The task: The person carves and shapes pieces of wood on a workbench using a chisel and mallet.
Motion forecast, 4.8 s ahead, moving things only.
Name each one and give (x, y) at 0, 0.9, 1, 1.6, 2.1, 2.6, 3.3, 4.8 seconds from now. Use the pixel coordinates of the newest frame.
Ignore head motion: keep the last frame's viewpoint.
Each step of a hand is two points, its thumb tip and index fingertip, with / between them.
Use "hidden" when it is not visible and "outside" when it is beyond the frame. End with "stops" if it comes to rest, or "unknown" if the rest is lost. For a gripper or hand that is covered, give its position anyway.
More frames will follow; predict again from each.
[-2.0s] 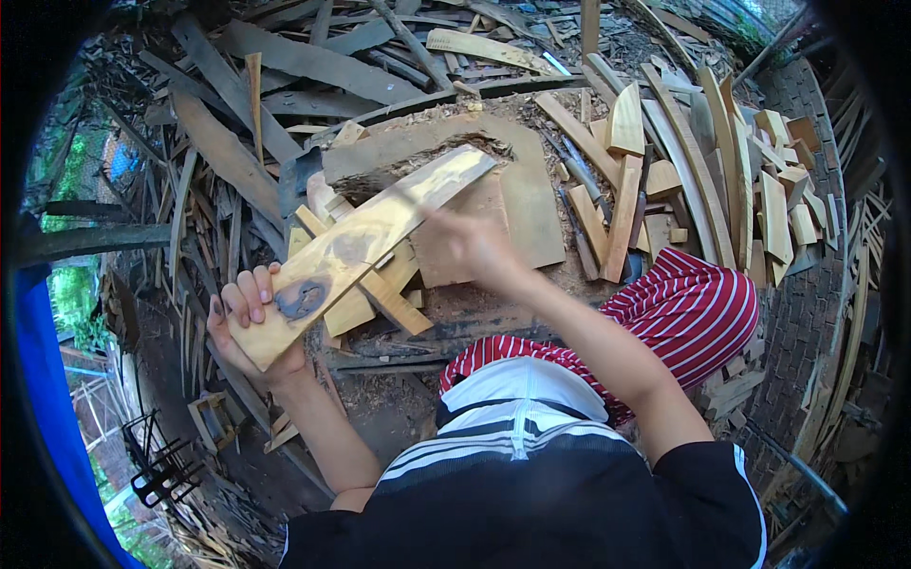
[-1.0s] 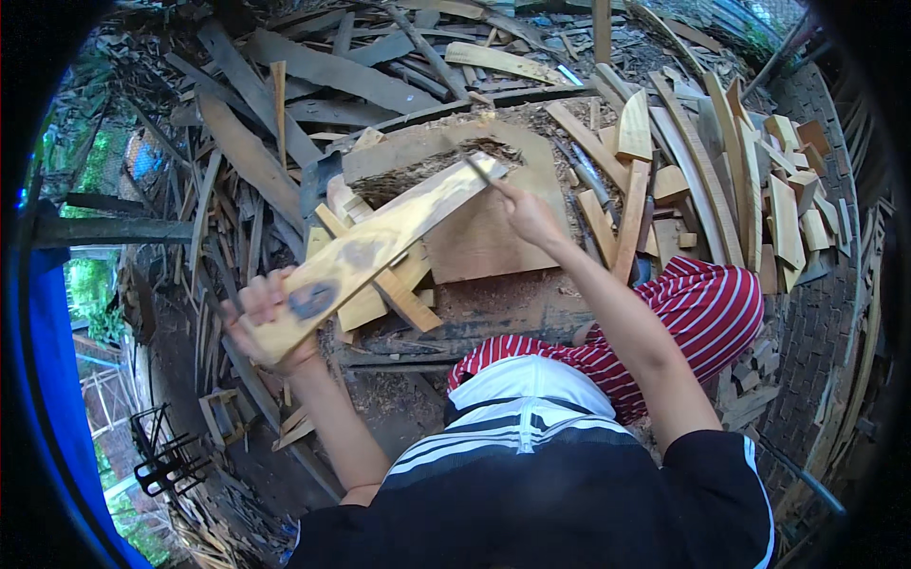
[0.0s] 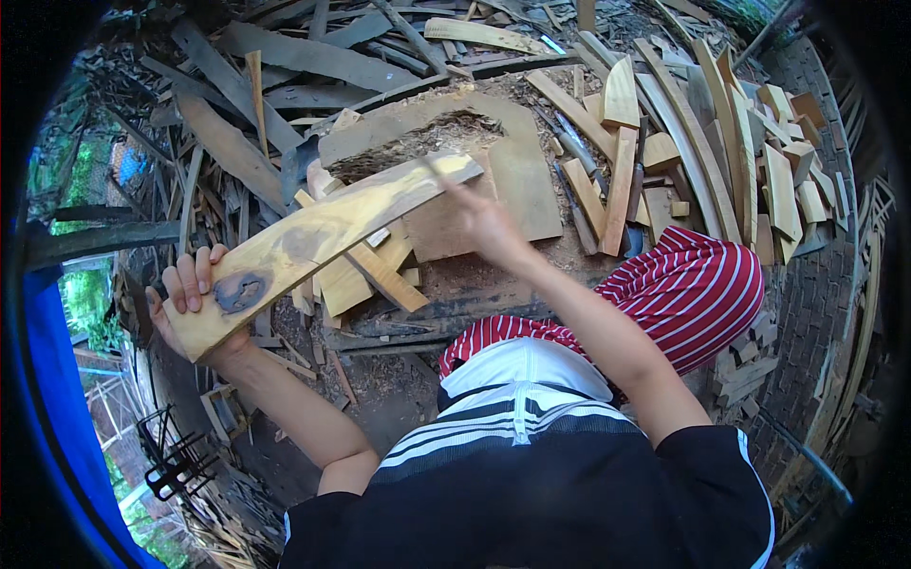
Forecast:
curved yellow wooden plank with dark knots: (322, 232) (327, 244) (330, 246) (322, 251) (324, 241) (328, 243) (324, 243) (413, 262)
long flat metal file: (441, 178) (403, 183) (405, 183) (347, 238) (366, 216) (426, 195) (381, 204) (536, 189)
left hand: (149, 289)/(178, 314) (168, 307)/(195, 326) (175, 312)/(201, 330) (171, 318)/(198, 333) (166, 307)/(190, 322) (169, 308)/(195, 325) (167, 304)/(192, 323) (330, 366)/(335, 319)
right hand: (469, 209)/(448, 179) (450, 225)/(426, 193) (447, 228)/(423, 194) (417, 258)/(381, 229) (429, 252)/(397, 217) (457, 234)/(433, 198) (439, 246)/(413, 208) (461, 247)/(451, 256)

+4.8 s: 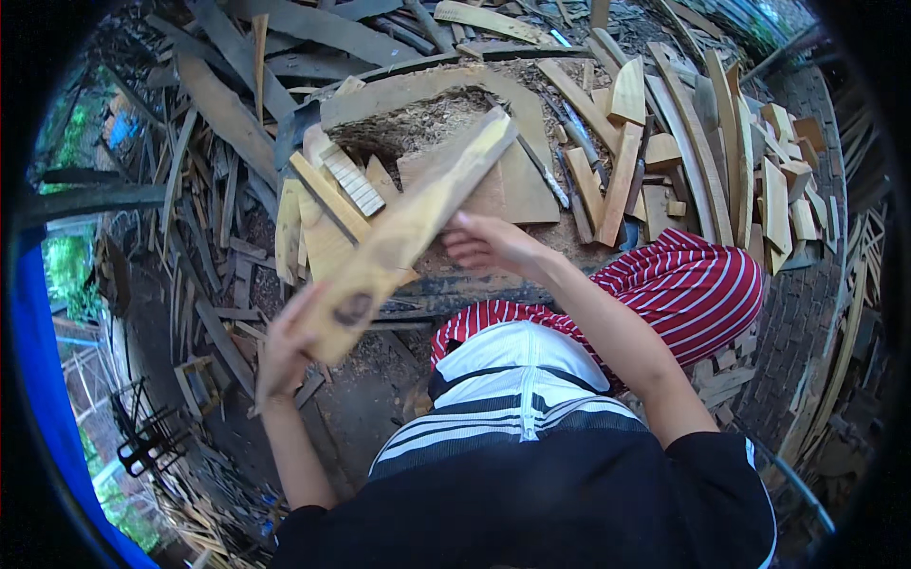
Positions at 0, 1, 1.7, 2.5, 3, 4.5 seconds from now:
curved yellow wooden plank with dark knots: (408, 230) (305, 154) (310, 163) (303, 163) (295, 174) (294, 164)
long flat metal file: (541, 169) (515, 145) (493, 120) (450, 138) (400, 157) (355, 155)
left hand: (313, 335)/(320, 286) (236, 151)/(242, 113) (141, 231)/(162, 166) (162, 205)/(167, 158) (163, 213)/(162, 166) (176, 201)/(163, 164)
right hand: (459, 220)/(446, 231) (527, 154)/(532, 141) (495, 163)/(506, 137) (468, 188)/(449, 156) (436, 191)/(411, 163) (390, 181)/(360, 145)

